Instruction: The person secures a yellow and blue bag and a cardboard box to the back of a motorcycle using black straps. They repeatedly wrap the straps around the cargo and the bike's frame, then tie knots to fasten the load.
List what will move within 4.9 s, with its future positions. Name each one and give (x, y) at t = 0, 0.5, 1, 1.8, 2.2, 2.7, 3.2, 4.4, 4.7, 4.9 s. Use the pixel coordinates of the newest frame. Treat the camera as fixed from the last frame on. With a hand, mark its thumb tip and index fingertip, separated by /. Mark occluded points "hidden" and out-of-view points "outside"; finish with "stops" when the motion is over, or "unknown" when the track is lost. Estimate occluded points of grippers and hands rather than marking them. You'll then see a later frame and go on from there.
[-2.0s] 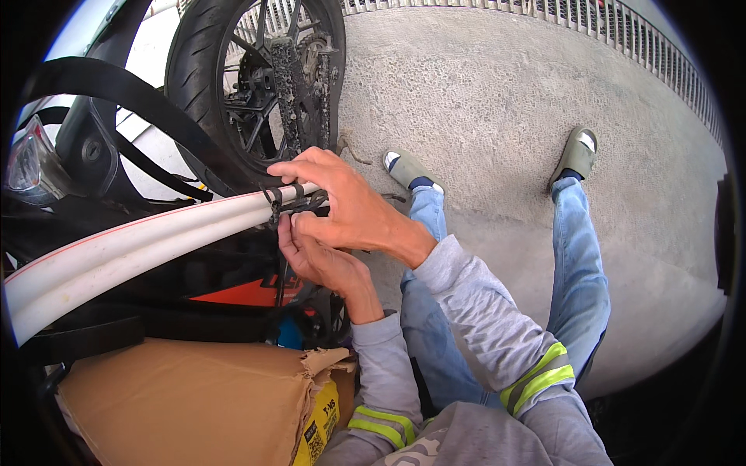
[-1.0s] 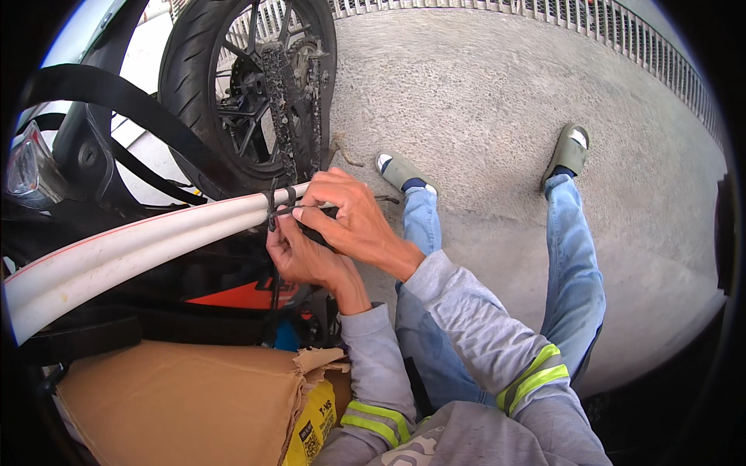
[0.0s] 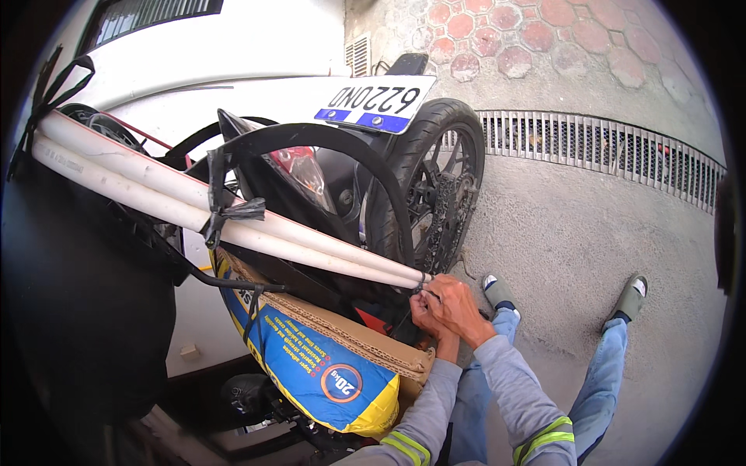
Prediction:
left hand: (423, 290)/(429, 292) (422, 295)/(425, 296) (420, 307)/(428, 300) (419, 285)/(409, 281) (411, 300)/(415, 299) (418, 303)/(424, 301) (413, 303)/(420, 302) (420, 320)/(421, 307) (407, 298)/(405, 292) (408, 298)/(411, 290)
right hand: (428, 292)/(429, 287) (424, 275)/(431, 277) (434, 294)/(435, 294) (430, 300)/(436, 306) (427, 285)/(437, 292) (433, 287)/(441, 293) (435, 268)/(440, 278) (427, 300)/(432, 293) (423, 297)/(429, 295) (421, 305)/(426, 302)

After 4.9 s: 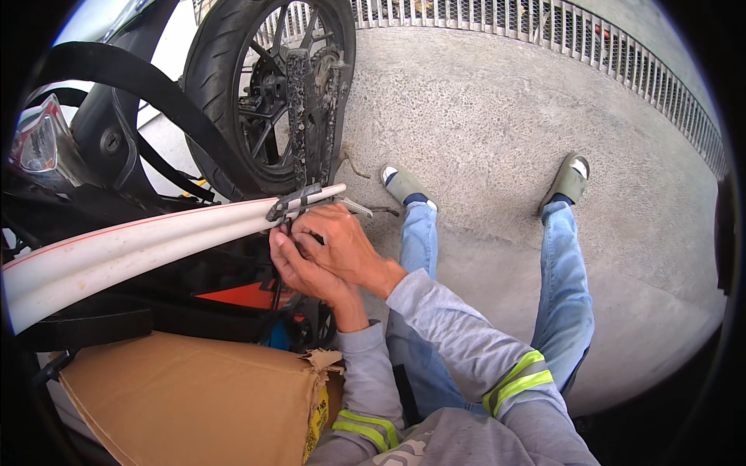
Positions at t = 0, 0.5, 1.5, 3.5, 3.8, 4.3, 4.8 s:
thin black tie strap: (291, 206) (287, 203) (290, 211) (300, 228) (292, 205) (307, 231) (457, 150)
left hand: (279, 240)/(282, 225) (273, 242)/(276, 229) (291, 225)/(286, 225) (266, 255)/(278, 251) (310, 249)/(320, 233) (283, 258)/(297, 237) (292, 243)/(300, 223)
right hand: (302, 241)/(307, 235) (293, 227)/(297, 214) (303, 201)/(311, 199) (378, 108)/(371, 129) (286, 216)/(298, 220) (322, 222)/(326, 231) (421, 168)/(420, 180)

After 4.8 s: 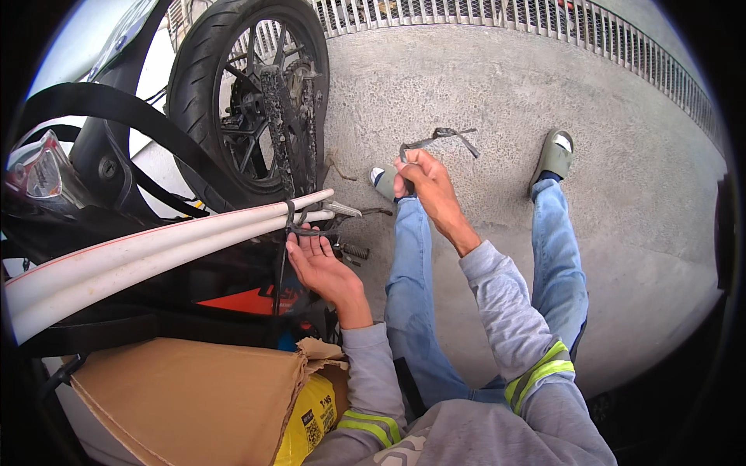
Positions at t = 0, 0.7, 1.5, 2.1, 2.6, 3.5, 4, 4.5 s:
bundle of white plastic pipes: (140, 259) (140, 259) (140, 259) (174, 246) (183, 242) (175, 245) (171, 248) (36, 295)
thin black tie strap: (431, 140) (299, 210) (284, 219) (288, 208) (333, 203) (300, 208) (334, 202) (233, 141)
left hand: (285, 249)/(292, 230) (294, 249)/(287, 240) (295, 239)/(292, 230) (262, 224)/(251, 228) (252, 221)/(246, 224) (248, 216)/(248, 222) (249, 215)/(250, 220) (304, 218)/(295, 218)
right hand: (399, 162)/(400, 173) (289, 222)/(292, 226) (291, 209)/(297, 218) (284, 216)/(289, 221) (336, 211)/(347, 213) (290, 236)/(304, 236) (321, 220)/(327, 225) (229, 256)/(224, 204)

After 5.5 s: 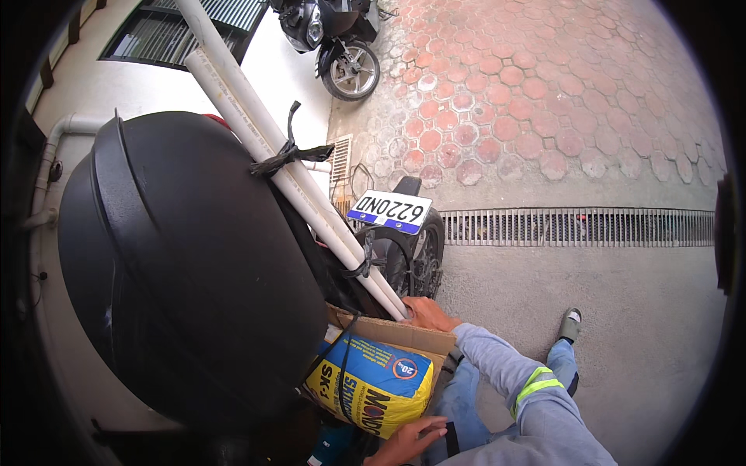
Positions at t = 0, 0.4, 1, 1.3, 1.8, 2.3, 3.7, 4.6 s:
bundle of white plastic pipes: (305, 196) (313, 247) (322, 287) (323, 288) (327, 287) (326, 263) (319, 211) (326, 206)
thin black tie strap: hidden hidden (449, 324) (423, 331) (465, 392) (596, 338) (463, 248) hidden
wide black tie strap: (364, 261) (364, 261) (364, 261) (364, 261) (364, 261) (364, 261) (377, 260) (379, 221)
left hand: (441, 429)/(442, 418) (402, 312)/(409, 297) (381, 315)/(388, 296) (381, 313)/(388, 293) (382, 313)/(388, 294) (381, 309)/(385, 296) (413, 281)/(415, 275) (408, 292)/(404, 294)
right hand: (401, 326)/(405, 308) (392, 326)/(400, 312) (429, 330)/(431, 333) (414, 333)/(416, 342) (483, 388)/(478, 396) (612, 346)/(599, 361) (393, 267)/(393, 260) (374, 223)/(379, 232)

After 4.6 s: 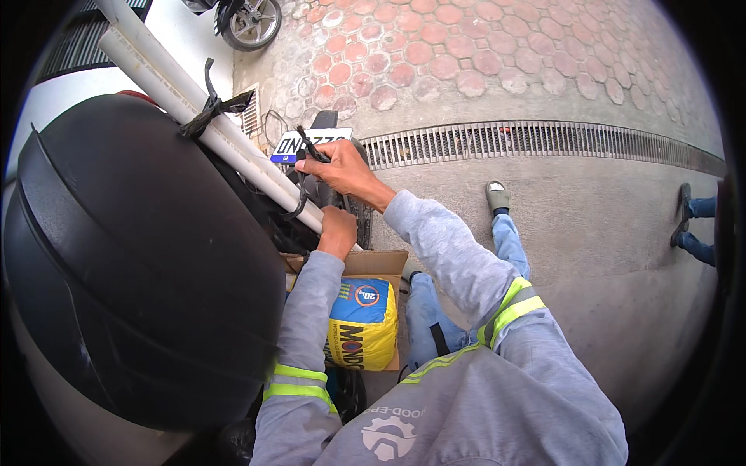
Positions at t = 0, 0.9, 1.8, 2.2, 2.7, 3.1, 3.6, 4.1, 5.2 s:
bundle of white plastic pipes: (247, 157) hidden hidden hidden (268, 132) (269, 119) (281, 117) (274, 124) (282, 121)
thin black tie strap: hidden (370, 186) (374, 209) (380, 215) (388, 175) (368, 178) (379, 183) (413, 190) (551, 171)
wide black tie strap: (308, 157) (315, 199) (316, 201) (332, 231) (325, 213) (299, 197) (331, 203) (383, 205) (552, 211)
right hand: (301, 161)/(308, 169) (317, 219)/(329, 224) (328, 217)/(334, 223) (319, 269)/(317, 267) (326, 193)/(332, 203) (306, 180)/(320, 189) (325, 235)/(325, 234) (356, 215)/(375, 229) (563, 158)/(549, 193)

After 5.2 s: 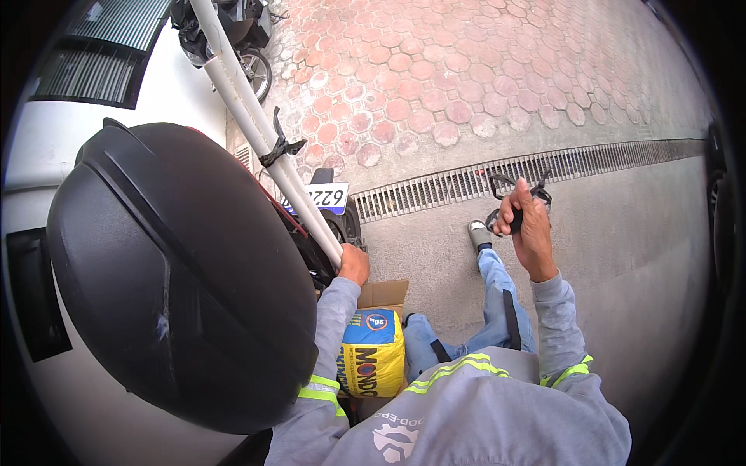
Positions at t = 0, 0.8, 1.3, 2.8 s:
bundle of white plastic pipes: (287, 177) (324, 156) (390, 115) (452, 27)
thin black tie strap: (513, 192) (387, 154) (417, 84) (478, 75)
wide black tie strap: (515, 218) (360, 140) hidden outside
left hand: (360, 264)/(354, 263) (375, 256)/(370, 252) (429, 254)/(428, 245) (434, 348)/(431, 346)
right hand: (520, 180)/(514, 209) (305, 190)/(333, 172) (354, 90)/(374, 105) outside/(426, 3)

